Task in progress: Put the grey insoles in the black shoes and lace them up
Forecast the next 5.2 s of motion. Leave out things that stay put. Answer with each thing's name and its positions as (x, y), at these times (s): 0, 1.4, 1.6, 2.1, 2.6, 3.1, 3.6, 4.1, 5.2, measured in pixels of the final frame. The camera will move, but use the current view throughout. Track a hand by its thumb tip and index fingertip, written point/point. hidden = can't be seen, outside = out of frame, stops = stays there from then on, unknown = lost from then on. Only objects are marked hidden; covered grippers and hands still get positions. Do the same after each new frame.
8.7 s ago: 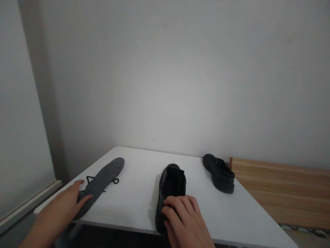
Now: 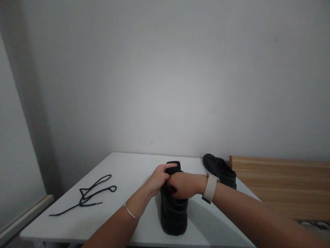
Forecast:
black shoelace: (92, 194) (87, 191) (77, 190) (156, 145) (155, 171) (176, 165) (156, 171) (180, 172) (181, 181)
black shoe: (173, 202) (167, 194) stops
left hand: (170, 180)/(179, 164) (77, 197)/(76, 196) (40, 173)/(40, 168) (62, 139)/(62, 133) (115, 144)/(119, 142) (116, 126)/(119, 124) (126, 140)/(126, 138) (160, 168)/(158, 170) (161, 171)/(163, 168)
right hand: (175, 196)/(177, 195) (94, 207)/(93, 204) (127, 161)/(131, 163) (235, 129)/(238, 129) (230, 144)/(232, 145) (236, 129)/(238, 127) (212, 147)/(210, 144) (180, 168)/(180, 169) (180, 168)/(176, 170)

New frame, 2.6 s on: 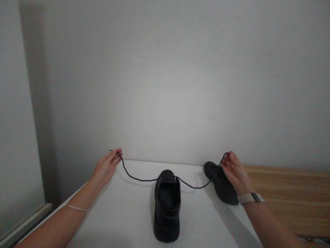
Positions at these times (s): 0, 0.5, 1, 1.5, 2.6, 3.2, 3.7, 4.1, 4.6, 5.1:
black shoelace: (155, 180) (175, 174) (156, 180) (180, 181) (180, 191) (151, 186) (151, 187) (166, 169) (166, 170) (170, 159)
left hand: (115, 151)/(119, 150) (117, 134)/(121, 132) (127, 148)/(127, 146) (160, 177)/(158, 179) (160, 179)/(162, 177) (161, 178)/(161, 181) (165, 174)/(167, 174) (170, 161)/(167, 157) (167, 175)/(163, 175) (165, 160)/(164, 160)
right hand: (229, 152)/(231, 153) (234, 138)/(236, 136) (211, 155)/(209, 152) (180, 176)/(180, 178) (179, 177)/(175, 179) (174, 175)/(172, 175) (173, 171)/(171, 173) (167, 162)/(168, 160) (169, 162)/(169, 163) (181, 133)/(182, 134)

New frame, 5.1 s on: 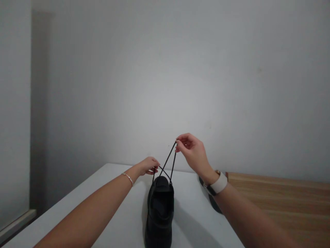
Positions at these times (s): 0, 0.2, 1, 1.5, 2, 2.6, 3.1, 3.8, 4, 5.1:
black shoelace: (166, 165) (171, 155) (173, 154) (173, 155) (173, 156) (171, 152) (169, 152) (174, 155) (170, 176) (163, 184)
left hand: (160, 167)/(160, 166) (164, 175)/(162, 174) (159, 184)/(156, 184) (162, 183)/(157, 185) (163, 177)/(162, 175) (170, 194)/(170, 187) (168, 183)/(165, 170) (178, 138)/(180, 144) (145, 134)/(149, 133) (150, 188)/(152, 190)
right hand: (177, 140)/(178, 141) (182, 130)/(182, 130) (187, 126)/(187, 125) (185, 130)/(185, 129) (186, 132)/(186, 131) (181, 128)/(181, 126) (177, 131)/(177, 129) (193, 124)/(195, 123) (209, 132)/(211, 134) (175, 187)/(174, 189)

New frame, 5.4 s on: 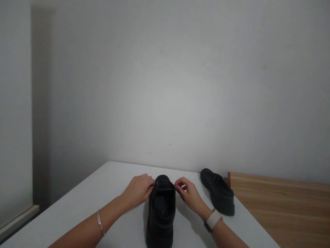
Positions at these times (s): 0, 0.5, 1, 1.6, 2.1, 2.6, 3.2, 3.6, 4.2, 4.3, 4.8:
black shoelace: (164, 183) (165, 183) (177, 193) (175, 188) (178, 197) (178, 198) (169, 179) (171, 183) (163, 184) stops
left hand: (152, 187)/(153, 191) (154, 184)/(156, 189) (161, 181)/(161, 185) (161, 188)/(163, 189) (163, 195)/(164, 189) (156, 192)/(161, 188) (163, 168)/(165, 169) (148, 136)/(146, 138) (158, 183)/(151, 189) stops
right hand: (176, 186)/(175, 187) (177, 186)/(175, 188) (177, 187)/(174, 189) (180, 188)/(174, 190) (177, 188)/(174, 190) (174, 181)/(170, 180) (169, 167)/(167, 169) (198, 137)/(198, 139) (172, 183)/(177, 189) stops

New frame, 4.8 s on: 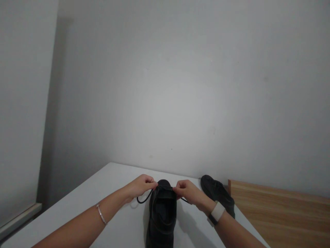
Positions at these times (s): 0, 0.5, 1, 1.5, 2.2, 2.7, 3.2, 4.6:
black shoelace: (164, 188) (164, 188) (166, 189) (166, 188) (176, 187) (194, 173) (168, 187) (167, 189)
left hand: (162, 184)/(155, 191) (162, 188)/(154, 194) (162, 190)/(157, 190) (154, 188)/(150, 188) (188, 178)/(188, 177) (191, 176)/(193, 178) (145, 158)/(146, 160) (160, 189)/(159, 191)
right hand: (172, 188)/(178, 193) (172, 188)/(179, 192) (175, 189)/(182, 192) (180, 192)/(188, 193) (186, 156)/(182, 158) (172, 173)/(170, 172) (195, 174)/(194, 176) (176, 192)/(177, 196)

